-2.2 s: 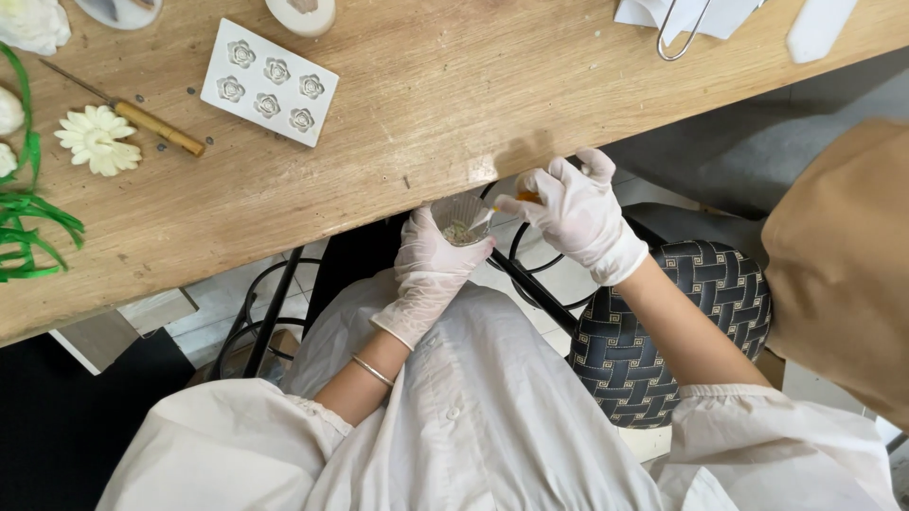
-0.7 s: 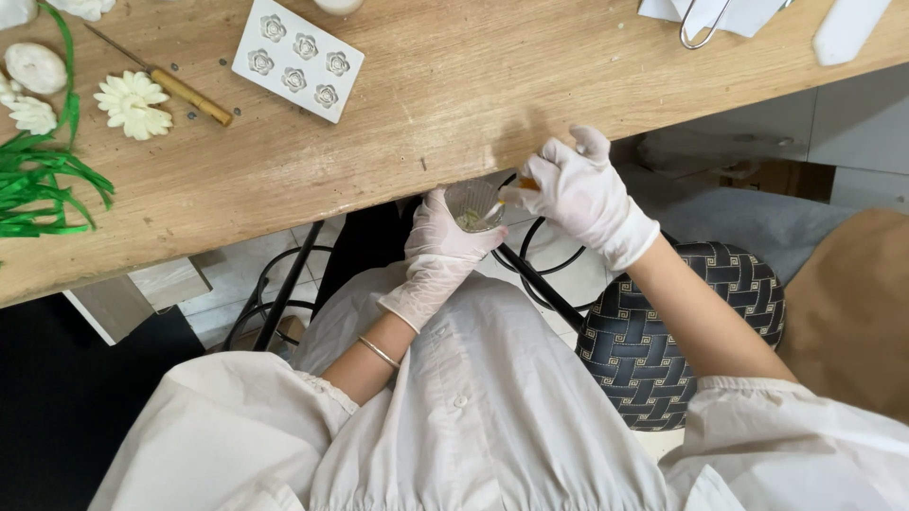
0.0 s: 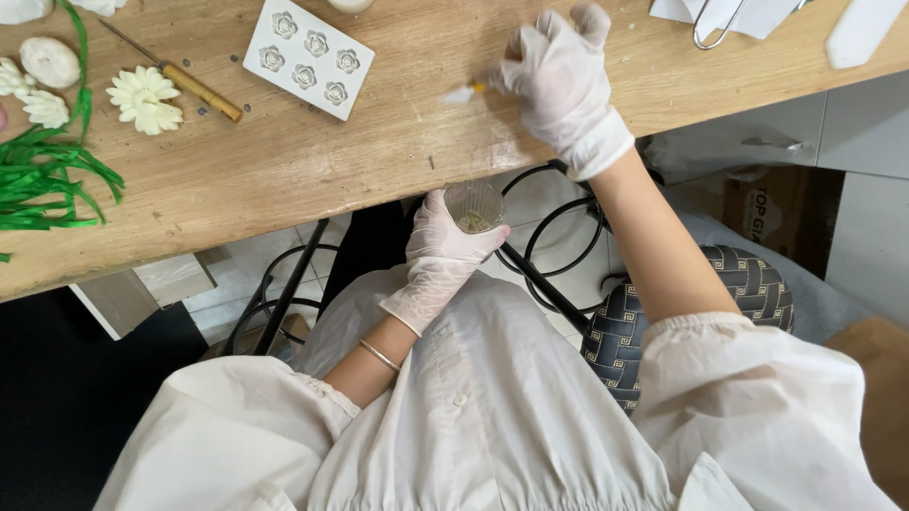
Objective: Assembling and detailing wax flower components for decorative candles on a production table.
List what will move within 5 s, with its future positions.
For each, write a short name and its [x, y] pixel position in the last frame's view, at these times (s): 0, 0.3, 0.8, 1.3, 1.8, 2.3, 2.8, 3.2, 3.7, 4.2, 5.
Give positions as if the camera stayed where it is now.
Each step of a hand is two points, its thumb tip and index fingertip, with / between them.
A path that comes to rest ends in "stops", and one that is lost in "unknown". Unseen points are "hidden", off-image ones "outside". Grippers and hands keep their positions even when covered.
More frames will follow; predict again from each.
clear glass cup with wax scraps: [473, 207] [476, 207] [481, 207] [491, 204] [492, 205] [493, 205] [497, 203] [506, 204] [563, 186] stops
yellow-handled scraper tool: [483, 87] [534, 184] [525, 180] [568, 94] [613, 77] [636, 40] [551, 179] [606, 204] [635, 158] [636, 116] [727, 56]
left hand: [506, 230]/[448, 180] [509, 231]/[452, 178] [514, 233]/[464, 177] [525, 230]/[473, 180] [525, 232]/[477, 177] [527, 234]/[480, 179] [529, 233]/[485, 176] [543, 235]/[500, 178] [596, 218]/[544, 162] [611, 218]/[555, 165] [604, 221]/[549, 157]
right hand: [504, 73]/[490, 70] [555, 181]/[537, 176] [545, 177]/[535, 176] [596, 98]/[576, 93] [630, 90]/[621, 74] [666, 61]/[649, 43] [576, 177]/[559, 181] [641, 202]/[610, 200] [656, 161]/[642, 153] [653, 122]/[643, 111] [748, 69]/[733, 60]

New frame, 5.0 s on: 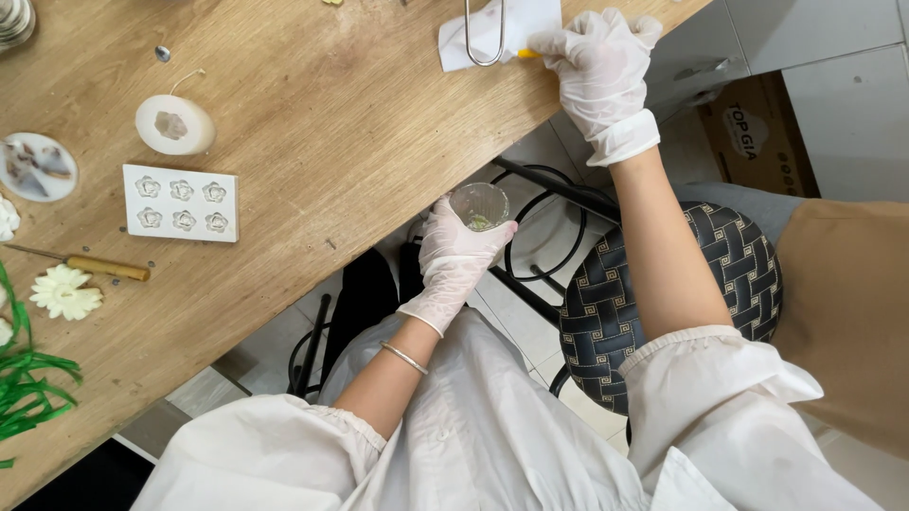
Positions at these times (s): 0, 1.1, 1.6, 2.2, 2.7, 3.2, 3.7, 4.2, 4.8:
clear glass cup with wax scraps: [479, 209] [170, 318] [212, 262] [216, 253] [311, 232] stops
yellow-handled scraper tool: [528, 53] [238, 161] [222, 163] [341, 101] [280, 201] [389, 222] [466, 187] outside [476, 22]
white paper tissue: [497, 31] [497, 31] [497, 31] [497, 31] [497, 31] [497, 31] [497, 31] [497, 73] [294, 88]
short piece of candle wick: hidden [353, 45] [353, 45] [353, 45] [295, 132] [354, 169] [444, 109] outside hidden
left hand: [515, 225]/[447, 189] [229, 333]/[152, 279] [252, 281]/[172, 222] [257, 269]/[178, 210] [213, 201]/[231, 163] [354, 148]/[368, 139] [333, 99]/[322, 77] [460, 99]/[447, 41] [236, 126]/[206, 101]
right hand: [557, 52]/[539, 51] [280, 155]/[280, 128] [240, 180]/[258, 154] [358, 105]/[364, 57] [310, 176]/[264, 139] [395, 204]/[356, 186] [453, 160]/[444, 136] outside [478, 51]/[476, 22]

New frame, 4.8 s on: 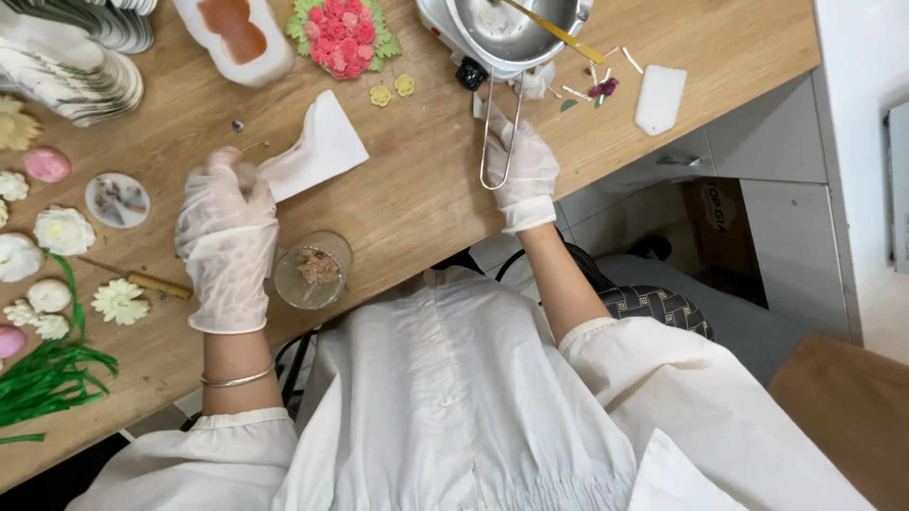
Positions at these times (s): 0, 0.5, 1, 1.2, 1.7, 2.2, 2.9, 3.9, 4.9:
yellow-handled scraper tool: [486, 114] [464, 96] [436, 123] [474, 108] [451, 152] [467, 118] [485, 138] [476, 152] [474, 156]
small yellow wax flower: [405, 85] [405, 85] [405, 85] [405, 85] [405, 85] [405, 85] [405, 85] [375, 90] [285, 108]
left hand: [259, 181]/[237, 157] [255, 221]/[232, 201] [264, 226]/[249, 211] [261, 235]/[244, 219] [264, 245]/[248, 231] [344, 172]/[325, 148] [397, 125]/[383, 91] [379, 103]/[352, 72] [263, 122]/[246, 115]
right hand: [487, 134]/[488, 110] [482, 109]/[472, 97] [456, 132]/[442, 110] [496, 124]/[485, 112] [471, 155]/[456, 131] [487, 144]/[471, 124] [500, 166]/[492, 136] [491, 175]/[488, 148] [487, 177]/[485, 147]

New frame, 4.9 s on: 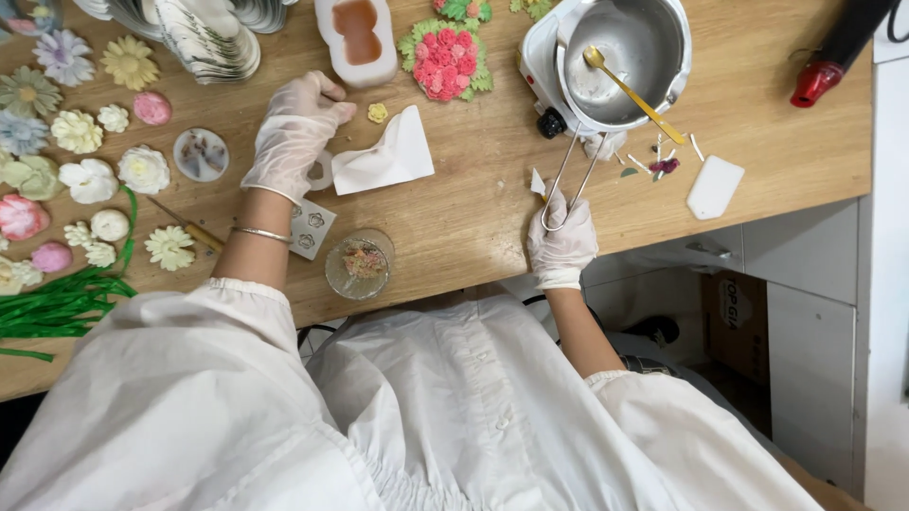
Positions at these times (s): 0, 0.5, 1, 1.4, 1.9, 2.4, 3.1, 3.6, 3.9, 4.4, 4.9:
yellow-handled scraper tool: [540, 186] [559, 182] [556, 206] [549, 209] [555, 216] [560, 213] [563, 210] [524, 122] [498, 84] [467, 102] [477, 121]
white paper tissue: [386, 155] [415, 143] [452, 113] [462, 92] [521, 120] [515, 132] [515, 132] [515, 132] [515, 132] [499, 197] [480, 212]
pink wax bouquet with green leaves: [445, 61] [445, 61] [445, 61] [445, 61] [445, 61] [471, 49] [466, 65] [440, 131] [425, 146] [399, 134] [399, 134]
steel melting pot with wire handle: [625, 60] [625, 60] [625, 60] [625, 60] [625, 60] [625, 60] [625, 60] [674, 19] [658, 32] [651, 29] [644, 26]
left hand: [354, 110]/[338, 100] [391, 170]/[370, 122] [430, 92]/[418, 88] [473, 118]/[439, 95] [504, 130]/[502, 123] [482, 90]/outside [474, 104]/outside [431, 155]/[434, 97] [405, 178]/[423, 93] [478, 197]/[479, 189] [474, 236]/[464, 234]
right hand: [543, 209]/[549, 181] [560, 203]/[563, 193] [552, 216]/[564, 197] [548, 225]/[557, 201] [553, 227]/[560, 206] [557, 223]/[567, 201] [560, 220]/[568, 200] [526, 135]/[532, 107] [506, 119]/[508, 78] [498, 103]/[477, 92] [489, 112]/[499, 110]

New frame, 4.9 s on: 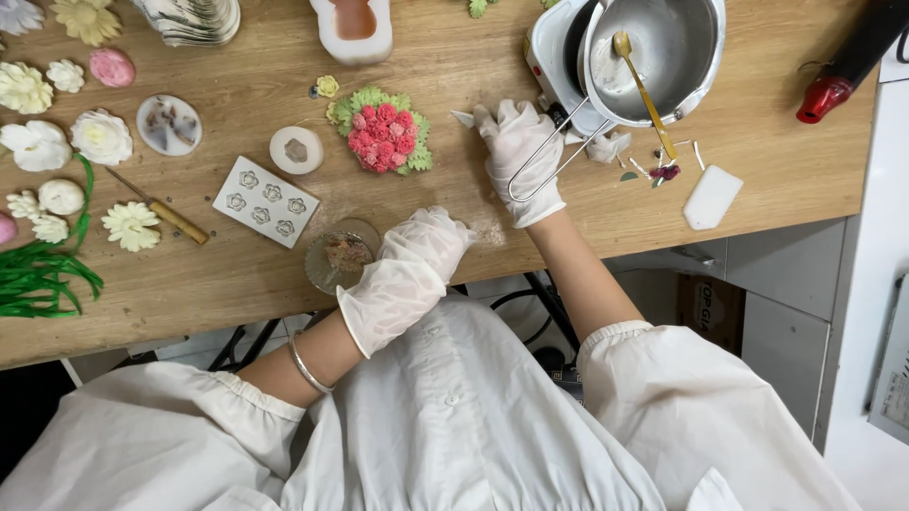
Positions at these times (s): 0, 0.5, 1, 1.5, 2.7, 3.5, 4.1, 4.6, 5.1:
clear glass cup with wax scraps: [342, 255] [342, 255] [342, 255] [342, 255] [342, 255] [342, 255] [342, 255] [342, 255] [363, 250]
yellow-handled scraper tool: [472, 121] [471, 135] [463, 124] [505, 139] [572, 196] [536, 240] [467, 285] [364, 272] [401, 280]
white paper tissue: [463, 231] [443, 260] [439, 284] [430, 203] [538, 139] [593, 221] [427, 281] [243, 369] [276, 351]
steel melting pot with wire handle: [653, 54] [650, 56] [661, 58] [663, 64] [650, 91] stops
left hand: [460, 241]/[450, 237] [423, 270]/[427, 247] [430, 273]/[426, 268] [387, 232]/[408, 188] [458, 164]/[481, 118] [476, 186]/[514, 188] [407, 264]/[407, 217] [327, 287]/[305, 278] [373, 285]/[352, 212]
right hand: [484, 112]/[495, 110] [487, 122]/[483, 115] [478, 115]/[468, 110] [516, 146]/[517, 139] [562, 219]/[568, 192] [534, 241]/[530, 228] [467, 273]/[459, 257] [399, 288]/[374, 263] [432, 299]/[410, 277]

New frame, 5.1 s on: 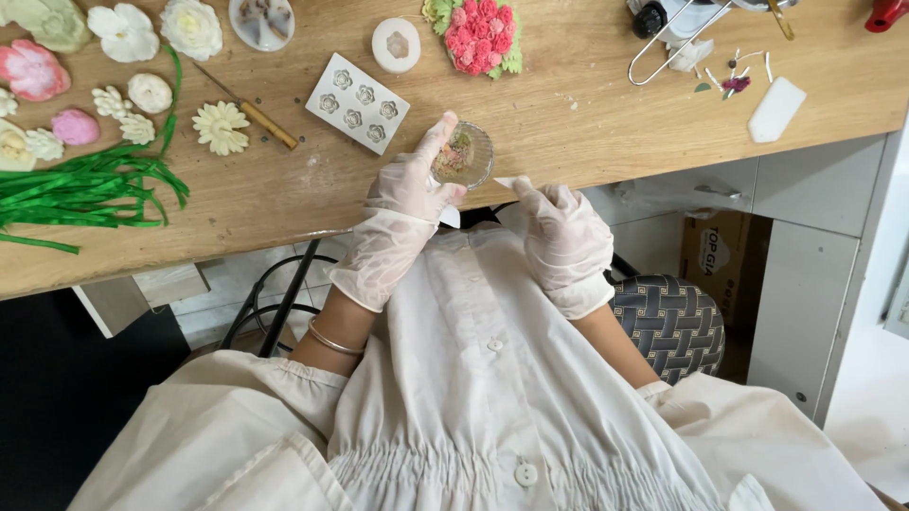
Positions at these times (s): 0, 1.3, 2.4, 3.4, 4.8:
clear glass cup with wax scraps: [462, 156] [475, 164] [475, 164] [551, 235] [517, 229]
yellow-handled scraper tool: [511, 183] [859, 36] [854, 91] stops
white paper tissue: [449, 216] [667, 181] [677, 85] [603, 132] [541, 241]
left hand: [462, 198]/[450, 116] [660, 169]/[651, 124] [500, 234]/[429, 140] [565, 266]/[544, 219] [554, 263]/[524, 207]
right hand: [535, 207]/[516, 182] [864, 46]/[878, 37] [680, 88]/[691, 67] [603, 150]/[601, 116] [548, 252]/[533, 238]

